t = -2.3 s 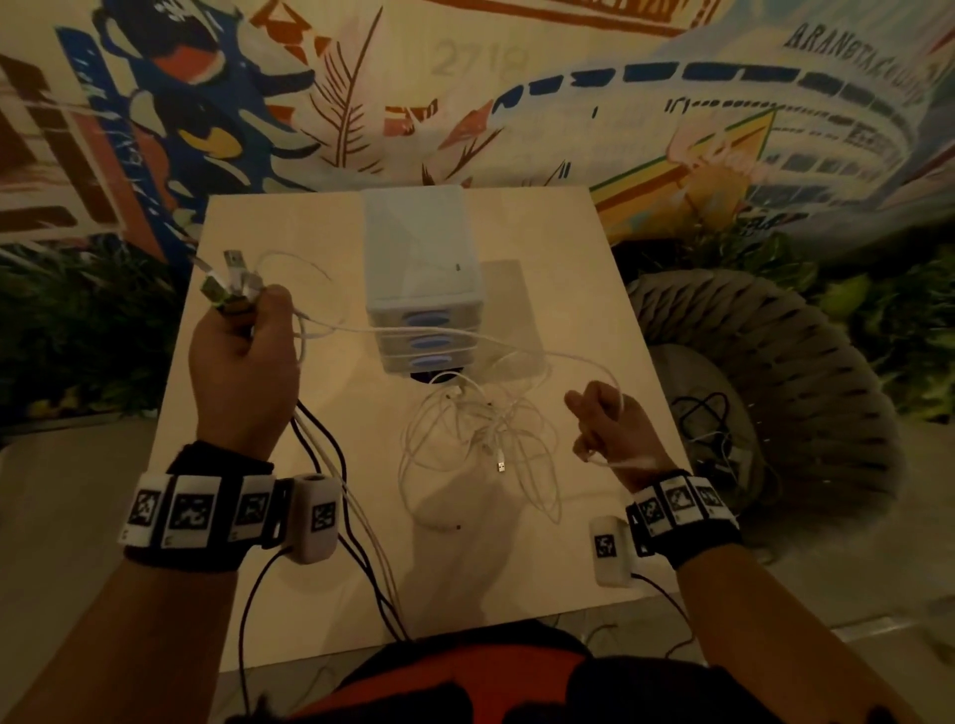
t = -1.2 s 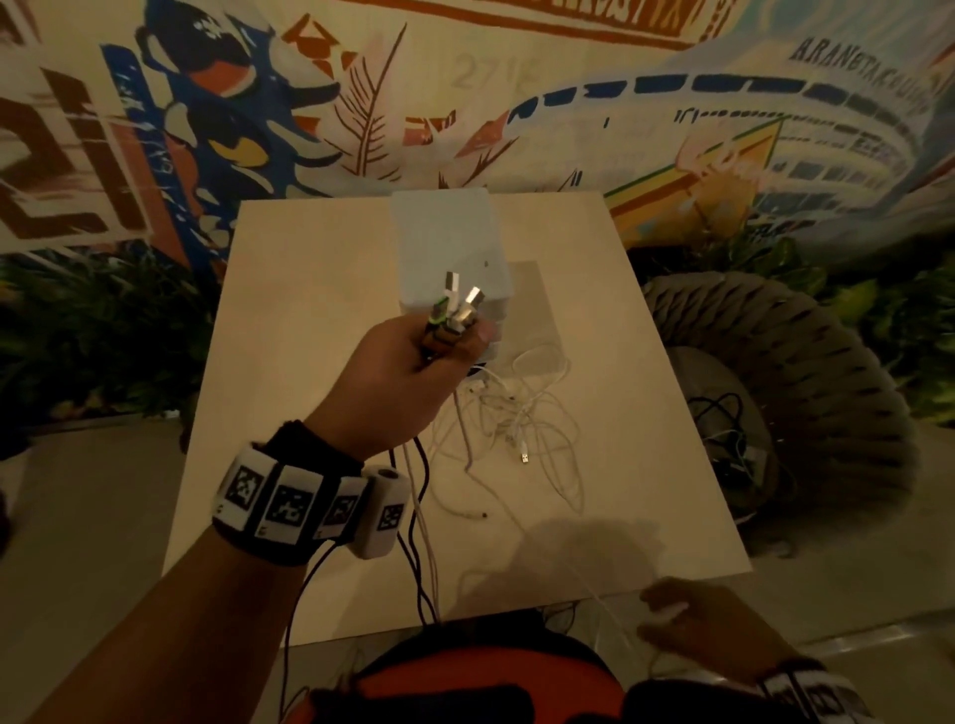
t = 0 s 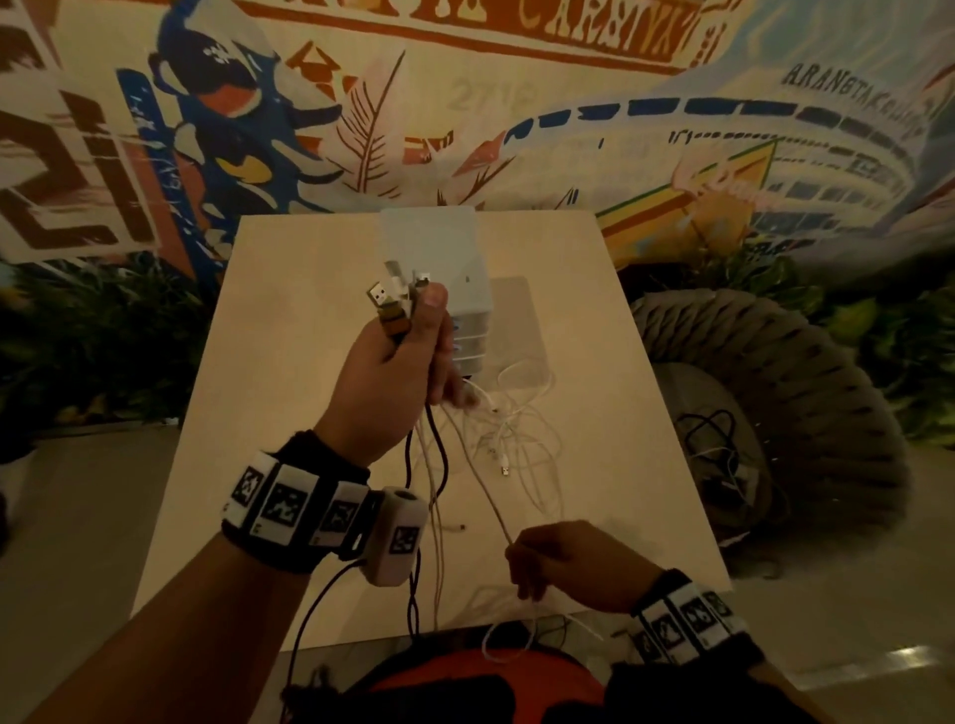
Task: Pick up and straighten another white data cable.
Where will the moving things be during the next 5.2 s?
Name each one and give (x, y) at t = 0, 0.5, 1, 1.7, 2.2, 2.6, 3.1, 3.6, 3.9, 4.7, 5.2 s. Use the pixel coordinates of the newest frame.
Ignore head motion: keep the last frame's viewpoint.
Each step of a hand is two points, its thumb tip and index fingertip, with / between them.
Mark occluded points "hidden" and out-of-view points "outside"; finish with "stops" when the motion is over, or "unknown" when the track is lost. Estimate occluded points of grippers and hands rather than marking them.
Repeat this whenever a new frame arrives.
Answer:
bundle of black and white USB cables: (400, 305) (431, 307) (346, 319) (378, 380) (369, 386) (427, 389) (473, 371) (382, 308) (377, 300) (361, 321) (421, 374)
white data cable: (506, 445) (506, 445) (506, 445) (499, 444) (498, 433) (503, 426) (530, 409) (520, 389) (542, 425) (504, 529) (458, 556)
left hand: (435, 290)/(446, 357) (467, 312)/(502, 318) (381, 301)/(388, 359) (411, 366)/(403, 413) (401, 378)/(395, 422) (447, 387)/(470, 386) (498, 373)/(502, 407) (405, 313)/(421, 340) (406, 299)/(419, 336) (408, 320)/(374, 364) (469, 384)/(426, 428)
right hand: (510, 551)/(515, 576) (426, 438)/(409, 455) (453, 531)/(484, 558) (505, 455)/(506, 462) (502, 443)/(510, 453) (505, 429)/(509, 428) (519, 366)/(523, 327) (527, 397)/(534, 435) (554, 442)/(567, 477) (554, 593)/(566, 620) (465, 523)/(459, 440)

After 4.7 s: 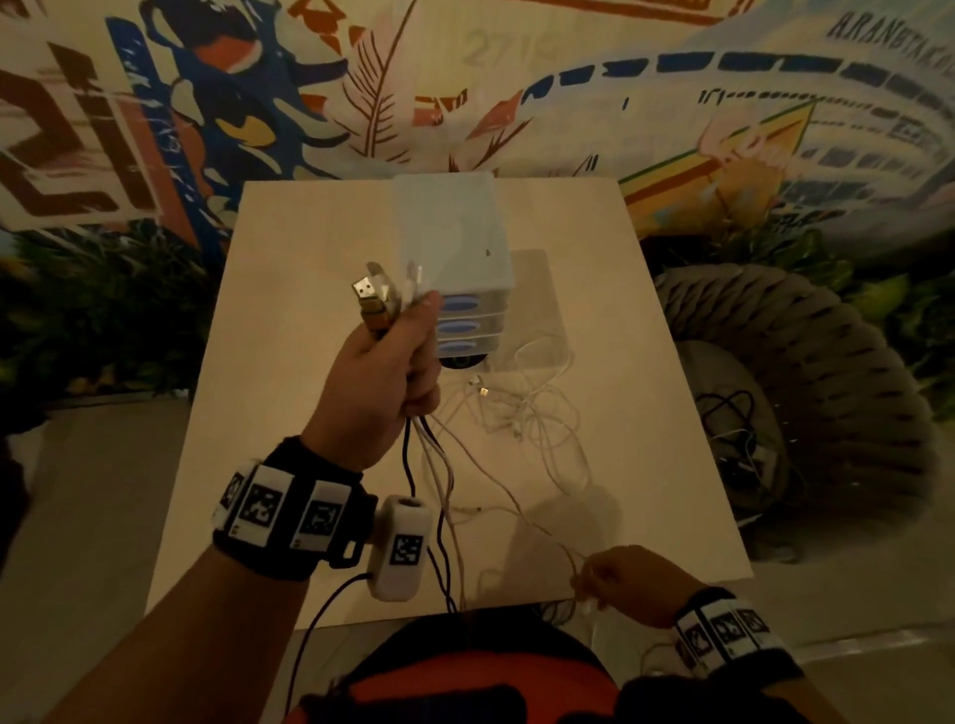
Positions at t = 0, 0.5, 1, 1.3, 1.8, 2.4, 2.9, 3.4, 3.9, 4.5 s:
bundle of black and white USB cables: (384, 302) (451, 362) (371, 361) (440, 404) (476, 393) (439, 383) (436, 393) (479, 401) (487, 407) (474, 407)
white data cable: (530, 519) (489, 564) hidden hidden hidden hidden hidden hidden hidden hidden
left hand: (433, 301)/(398, 349) (504, 374)/(456, 421) (424, 353)/(384, 400) (486, 409)/(436, 444) (487, 426)/(490, 436) (472, 381)/(466, 422) (466, 389)/(461, 430) (498, 396)/(510, 418) (503, 409)/(510, 411) (495, 414)/(502, 412)
right hand: (574, 579)/(587, 606) (495, 519)/(485, 429) (441, 517)/(486, 543) (493, 572)/(478, 510) (447, 379)/(431, 373) (563, 392)/(555, 401) (517, 421)/(531, 430) (523, 422)/(521, 421) (552, 421)/(545, 430) (547, 396)/(533, 369)

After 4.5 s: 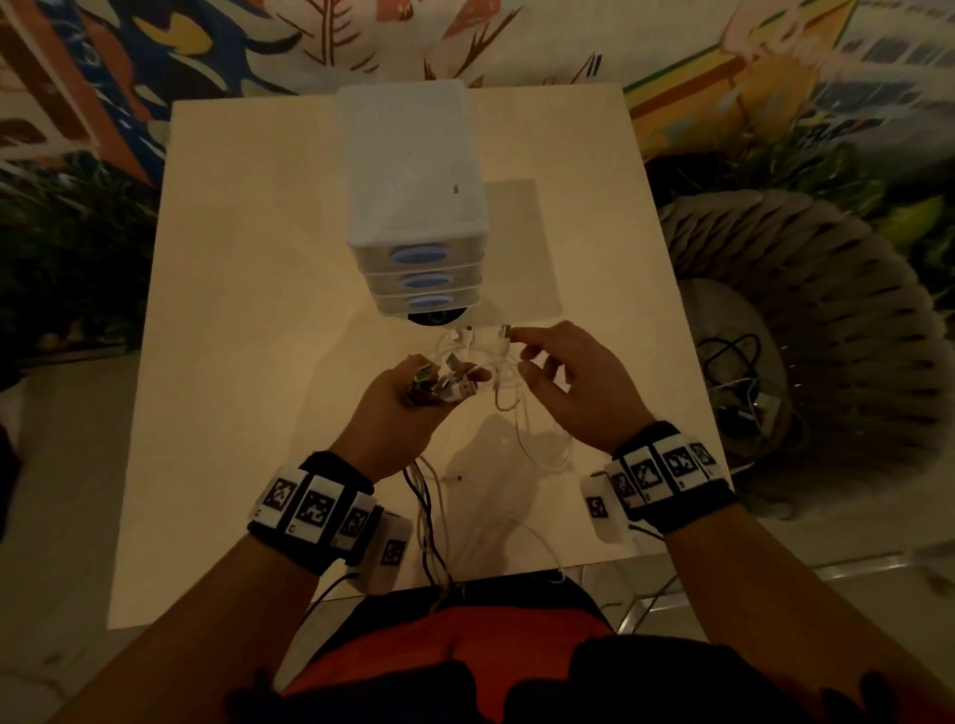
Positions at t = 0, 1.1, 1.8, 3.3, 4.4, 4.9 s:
bundle of black and white USB cables: (440, 384) (379, 346) (462, 353) (336, 317) (303, 329) (348, 360)
white data cable: (507, 381) (517, 321) (456, 305) (458, 527) (499, 556) hidden
left hand: (465, 390)/(472, 388) (409, 337)/(430, 343) (475, 355)/(474, 379) (389, 283)/(389, 364) (369, 312)/(330, 373) (412, 344)/(377, 407)
right hand: (526, 366)/(509, 336) (550, 331)/(539, 342) (481, 310)/(467, 313) (478, 527)/(476, 539) (538, 610)/(546, 609) (381, 485)/(375, 482)

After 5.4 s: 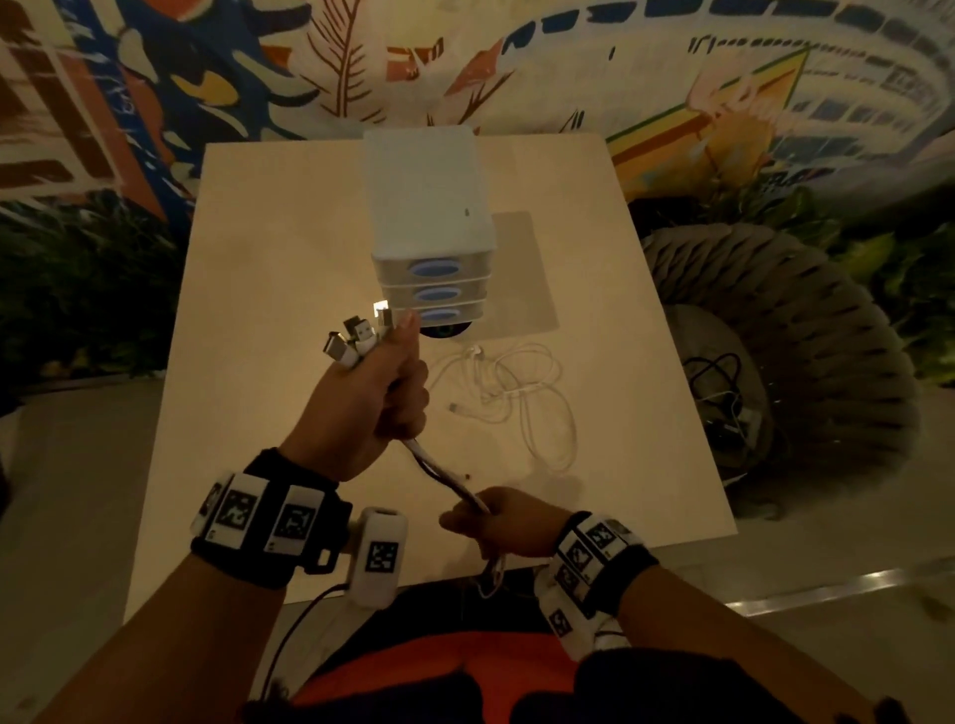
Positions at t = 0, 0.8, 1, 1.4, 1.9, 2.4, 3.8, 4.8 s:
bundle of black and white USB cables: (358, 339) (318, 372) (342, 356) (438, 333) (345, 304) (403, 307) (341, 298) (327, 291)
white data cable: (519, 387) (473, 365) (485, 361) (493, 353) (509, 352) (520, 349) (487, 374) (497, 394)
white data cable: (439, 373) (439, 373) (439, 373) (439, 373) (439, 373) (462, 390) (500, 352) (533, 422)
left hand: (415, 326)/(381, 374) (366, 355)/(335, 400) (385, 339)/(386, 388) (468, 319)/(495, 332) (381, 272)/(416, 305) (455, 309)/(453, 290) (375, 285)/(376, 299) (363, 274)/(377, 295)
right hand: (438, 521)/(471, 537) (468, 353)/(471, 369) (489, 350)/(480, 360) (490, 377)/(479, 377) (515, 374)/(518, 387) (508, 323)/(502, 335) (533, 390)/(523, 378) (551, 399)/(548, 373)

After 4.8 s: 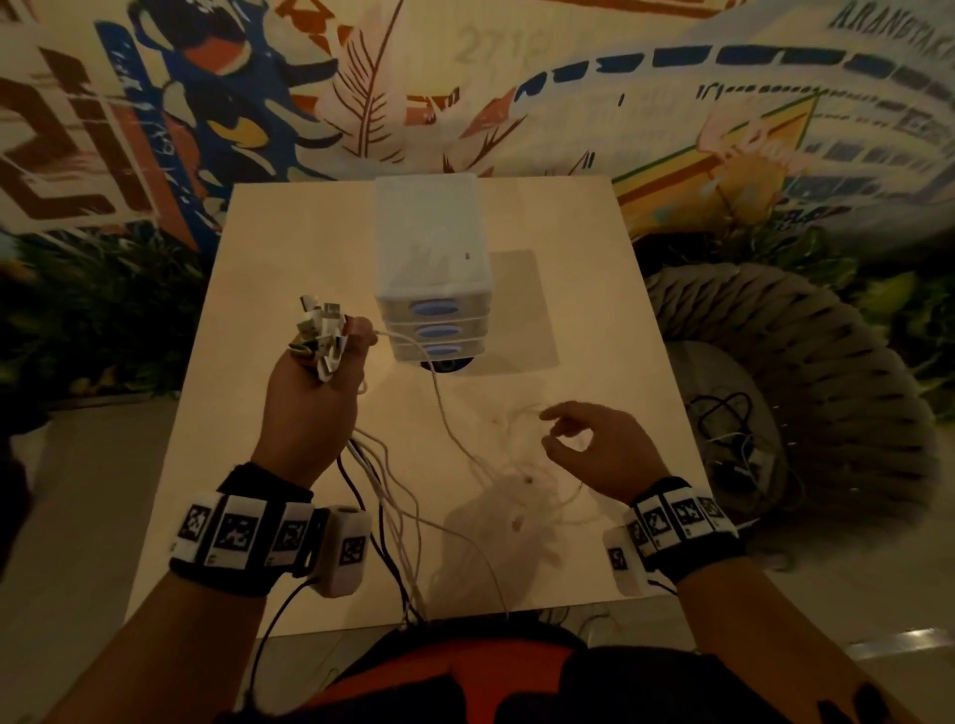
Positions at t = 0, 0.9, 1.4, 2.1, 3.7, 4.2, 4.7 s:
bundle of black and white USB cables: (321, 337) (290, 360) (435, 374) (358, 350) (305, 337) (286, 330) (386, 380)
white data cable: (466, 449) (486, 327) (462, 230) (464, 305) (453, 450) (546, 494) (535, 521)
white data cable: (525, 463) (499, 456) (478, 452) (493, 459) (550, 518) (631, 544) (635, 518)
left hand: (356, 322)/(369, 340) (339, 337)/(343, 360) (455, 378)/(444, 340) (399, 347)/(393, 375) (353, 341)/(347, 356) (331, 338)/(323, 350) (410, 411)/(409, 399)
right hand: (544, 440)/(541, 414) (490, 347)/(485, 367) (457, 315)/(455, 328) (477, 372)/(477, 362) (523, 453)/(506, 458) (730, 417)/(722, 446) (694, 722)/(653, 636)

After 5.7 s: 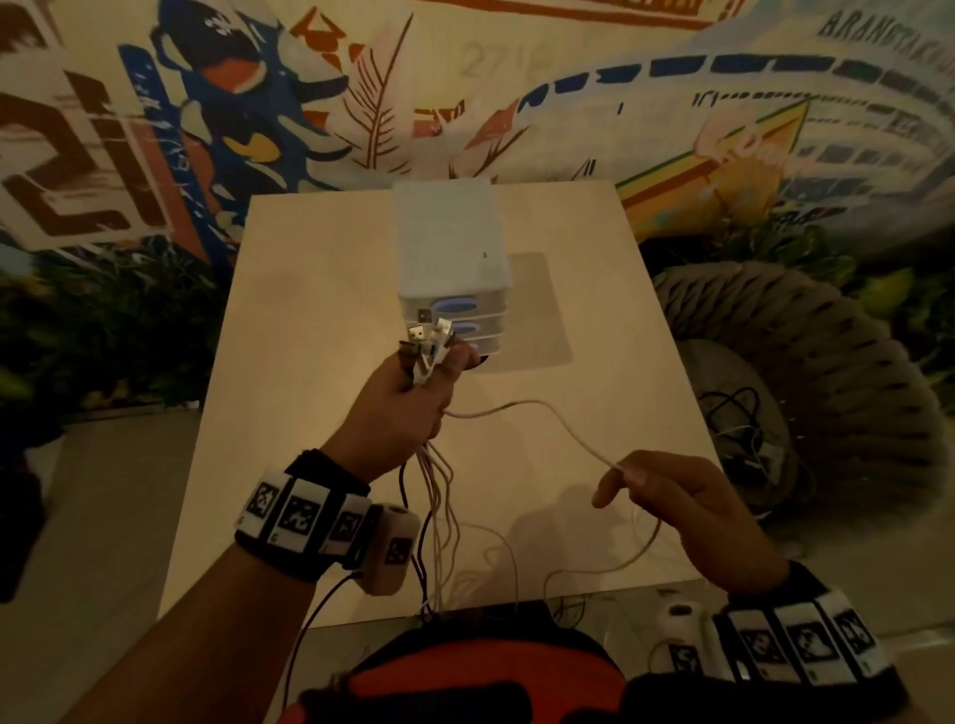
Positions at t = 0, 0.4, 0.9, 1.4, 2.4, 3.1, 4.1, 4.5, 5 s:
bundle of black and white USB cables: (427, 345) (419, 351) (428, 367) (430, 371) (461, 375) (353, 358) (430, 350) (416, 324) (405, 319)
white data cable: (604, 460) (526, 518) hidden hidden hidden hidden hidden hidden hidden
white data cable: (656, 502) (656, 502) (656, 502) (637, 496) (516, 473) (541, 403) (497, 382) (480, 384) (526, 459)
left hand: (461, 344)/(483, 359) (459, 340)/(478, 385) (464, 364)/(469, 404) (465, 367)/(467, 407) (486, 371)/(506, 404) (366, 355)/(390, 379) (465, 331)/(489, 362) (443, 319)/(467, 346) (444, 301)/(442, 357)
right hand: (627, 468)/(601, 504) (539, 571)/(519, 557) (708, 515)/(728, 489) (652, 485)/(658, 491) (487, 460)/(476, 432) (678, 422)/(661, 433) (488, 371)/(486, 389) (491, 379)/(482, 420) (542, 459)/(555, 505)

